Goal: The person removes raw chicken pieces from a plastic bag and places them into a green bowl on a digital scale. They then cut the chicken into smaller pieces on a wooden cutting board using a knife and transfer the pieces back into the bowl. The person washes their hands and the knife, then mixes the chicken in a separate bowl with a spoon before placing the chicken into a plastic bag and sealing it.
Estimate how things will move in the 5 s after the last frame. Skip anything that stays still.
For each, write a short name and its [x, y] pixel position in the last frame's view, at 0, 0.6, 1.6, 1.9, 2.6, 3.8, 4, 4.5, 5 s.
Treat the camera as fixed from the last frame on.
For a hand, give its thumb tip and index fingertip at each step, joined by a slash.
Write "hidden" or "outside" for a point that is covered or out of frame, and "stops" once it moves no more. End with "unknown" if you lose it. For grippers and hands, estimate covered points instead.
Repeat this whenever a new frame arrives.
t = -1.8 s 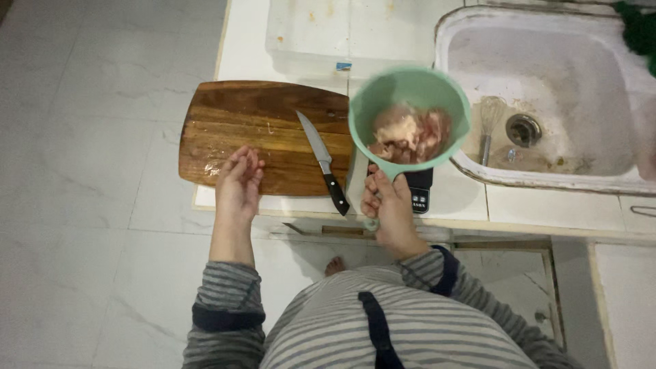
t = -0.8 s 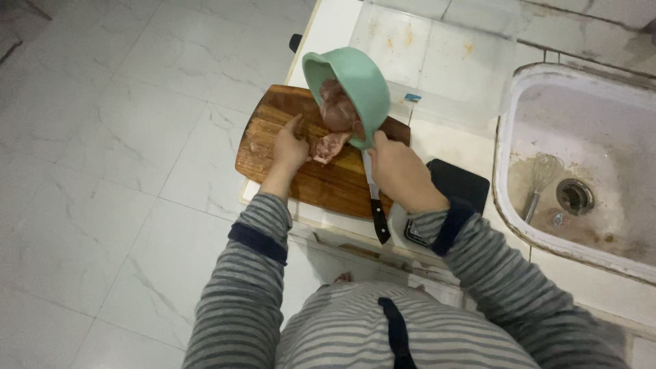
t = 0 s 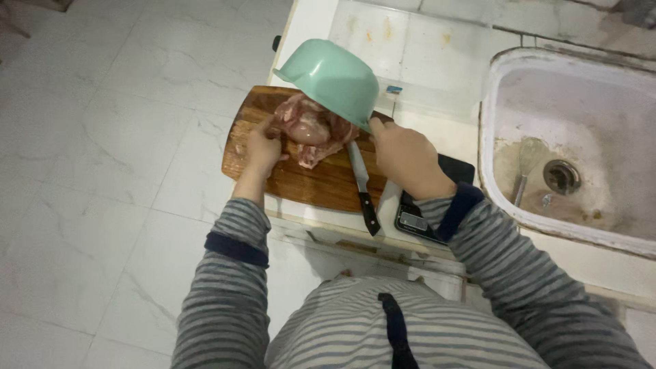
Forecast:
green plastic bowl with handle: [330, 80] [459, 84] [461, 164] stops
smooth oblong raw chicken piece: hidden hidden outside outside outside [482, 139] [461, 161] [434, 171] [434, 171]
ragged raw chicken thigh piece: hidden hidden outside outside outside [517, 164] [486, 177] [462, 183] [462, 183]
small raw chicken scraps: hidden hidden hidden hidden hidden [431, 168] [401, 174] [411, 169] [453, 156]
left hand: [278, 140]/[279, 117] [270, 140]/[264, 120] [439, 138]/[440, 116] [460, 149]/[463, 126] [454, 166]/[448, 152] [439, 175]/[442, 156] [411, 179]/[413, 159] [425, 174]/[426, 150] [455, 163]/[462, 145]
right hand: [379, 144]/[377, 129] [496, 147]/[492, 160] [636, 207]/[626, 198] outside outside [521, 183]/[497, 145] [483, 195]/[458, 155] [539, 168]/[531, 141] [645, 251]/[645, 235]

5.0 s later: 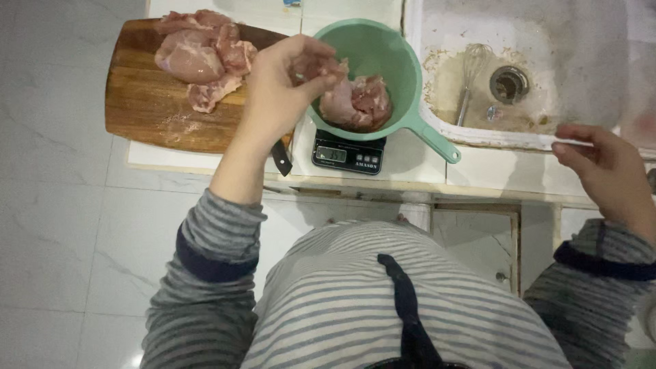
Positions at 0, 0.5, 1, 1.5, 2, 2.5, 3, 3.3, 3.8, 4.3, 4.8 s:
black-handled kitchen knife: [280, 157] [280, 157] [280, 157] [280, 157] [280, 157] [280, 157] [266, 129] [258, 113] [187, 125] [148, 123] [141, 103]
small raw chicken scraps: [326, 70] [366, 87] [364, 91] [363, 95] [362, 99] [345, 83] [163, 92] [151, 102] [140, 97] [139, 100] [136, 101]
left hand: [331, 79]/[332, 54] [369, 90]/[377, 62] [257, 99]/[256, 76] [213, 132]/[207, 115] [227, 154]/[222, 139] [221, 175]/[214, 154] [179, 124]/[176, 107] [165, 109]/[159, 93] [153, 111]/[147, 99] stops
right hand: [556, 150]/[560, 132] [568, 168]/[574, 152] [560, 167]/[565, 152] [537, 124]/[538, 113] [364, 113]/[353, 86] [335, 79]/[338, 61] [194, 103]/[193, 92] [272, 136]/[278, 110] [202, 158]/[210, 122] [179, 171]/[170, 125] [177, 151]/[167, 107]

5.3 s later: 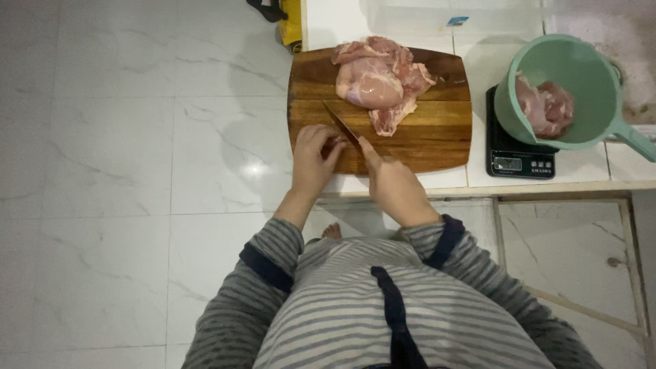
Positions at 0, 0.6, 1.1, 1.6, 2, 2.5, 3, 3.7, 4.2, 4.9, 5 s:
black-handled kitchen knife: [355, 139] [350, 152] [350, 149] [350, 144] [353, 142] [434, 129] outside outside outside outside outside
ragged raw chicken thigh piece: [557, 109] [557, 109] [557, 109] [557, 109] [557, 109] [557, 109] [559, 116] [541, 119] [537, 124] [580, 87] [586, 88]
left hand: [342, 144]/[337, 136] [335, 149]/[331, 141] [333, 145]/[330, 135] [332, 138]/[330, 133] [330, 135]/[328, 133] [336, 140]/[340, 128] [567, 129]/[577, 110] [560, 111]/[563, 108] [551, 129]/[551, 125] [604, 66]/[612, 62] [612, 68]/[618, 61]
right hand: [372, 172]/[366, 139] [369, 191]/[360, 153] [368, 195]/[359, 148] [364, 189]/[358, 140] [365, 189]/[362, 141] [438, 163]/[436, 122] outside outside outside outside outside

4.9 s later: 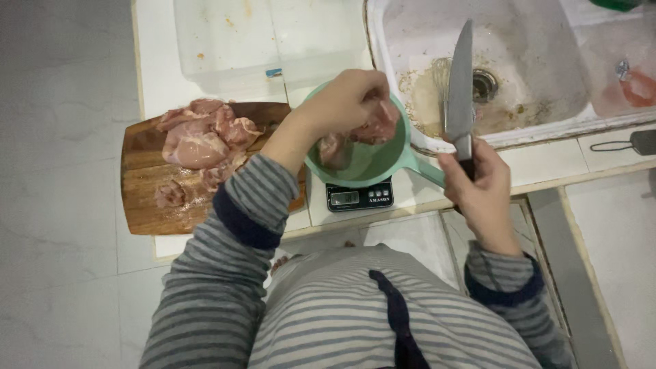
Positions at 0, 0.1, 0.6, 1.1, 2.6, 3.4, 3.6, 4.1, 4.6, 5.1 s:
black-handled kitchen knife: [461, 121] [447, 105] [401, 59] [273, 90] [287, 211] [293, 209] [288, 202] [275, 208] [273, 205] [278, 207]
ragged raw chicken thigh piece: [375, 121] [375, 122] [370, 115] [256, 136] [261, 196] [256, 178] [243, 199] [244, 198] [225, 204] [123, 139]
left hand: [373, 104]/[380, 98] [375, 106]/[380, 99] [374, 129]/[373, 90] [260, 151]/[244, 133] [272, 200]/[277, 192] [268, 182]/[260, 170] [252, 184]/[246, 174] [243, 197]/[250, 179] [227, 192]/[223, 183] [128, 110]/[125, 99]
right hand: [440, 156]/[445, 143] [413, 149]/[430, 127] [384, 99]/[384, 88] [276, 134]/[272, 120] [291, 247]/[292, 201] [304, 258]/[303, 214] [304, 243]/[298, 200] [302, 249]/[279, 202] [298, 238]/[280, 200] [300, 240]/[284, 200]

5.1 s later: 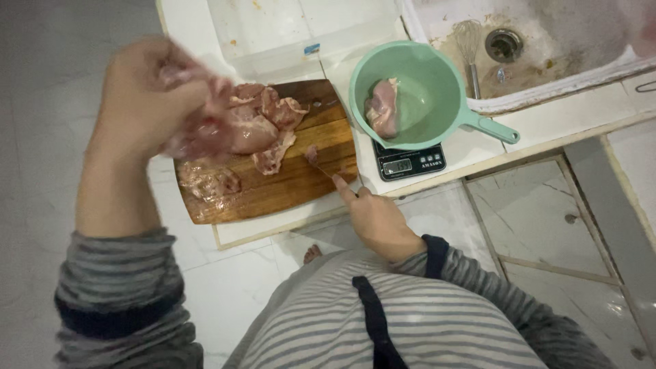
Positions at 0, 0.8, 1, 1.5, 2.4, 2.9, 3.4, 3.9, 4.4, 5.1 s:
black-handled kitchen knife: [336, 179] [356, 177] [362, 174] [357, 176] [345, 184] [339, 181] [329, 174] [337, 186] [331, 186] [310, 171]
ragged raw chicken thigh piece: [200, 118] [423, 111] stops
small pale chicken trimming: [312, 155] [313, 157] [313, 157] [314, 158] [312, 172] [316, 168] [315, 169] [307, 169] [301, 177] [302, 179]
left hand: [210, 85]/[205, 75] [396, 68]/[395, 53] [302, 124]/[297, 114] [317, 165]/[315, 157] [320, 170]/[319, 166] [320, 174]/[317, 168] [318, 170]/[314, 171] [308, 172]/[304, 170] [306, 176]/[299, 175] [306, 178]/[303, 176]
right hand: [361, 209]/[341, 171] [369, 209]/[362, 175] [375, 208]/[368, 168] [370, 209]/[364, 169] [364, 217]/[352, 180] [362, 221]/[348, 182] [352, 210]/[337, 171] [358, 230]/[346, 185] [346, 212]/[337, 182] [337, 211]/[323, 174]

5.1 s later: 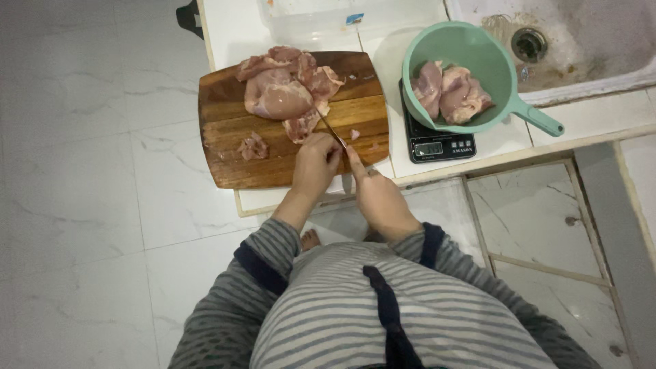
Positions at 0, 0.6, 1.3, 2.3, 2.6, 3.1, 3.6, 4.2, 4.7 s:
black-handled kitchen knife: [343, 145] [371, 163] [406, 154] [363, 118] [359, 122] [362, 111] stops
small raw chicken scraps: [253, 148] [253, 148] [253, 148] [249, 151] [252, 148] [244, 141] [229, 145] [259, 32] outside
small pale chicken trimming: [336, 152] [337, 144] [370, 134] hidden hidden hidden hidden hidden hidden
left hand: [337, 152]/[335, 150] [344, 150]/[342, 132] [385, 151]/[377, 116] [265, 150]/[251, 139] [260, 146]/[256, 138] [252, 145]/[247, 135] [239, 145]/[233, 139] [281, 23]/[269, 14] outside
right hand: [366, 188]/[356, 150] [383, 185]/[378, 152] [413, 180]/[413, 144] [353, 152]/[361, 119] [351, 158]/[354, 132] [360, 173]/[353, 151] [282, 148]/[270, 133] [287, 4]/[255, 27] outside

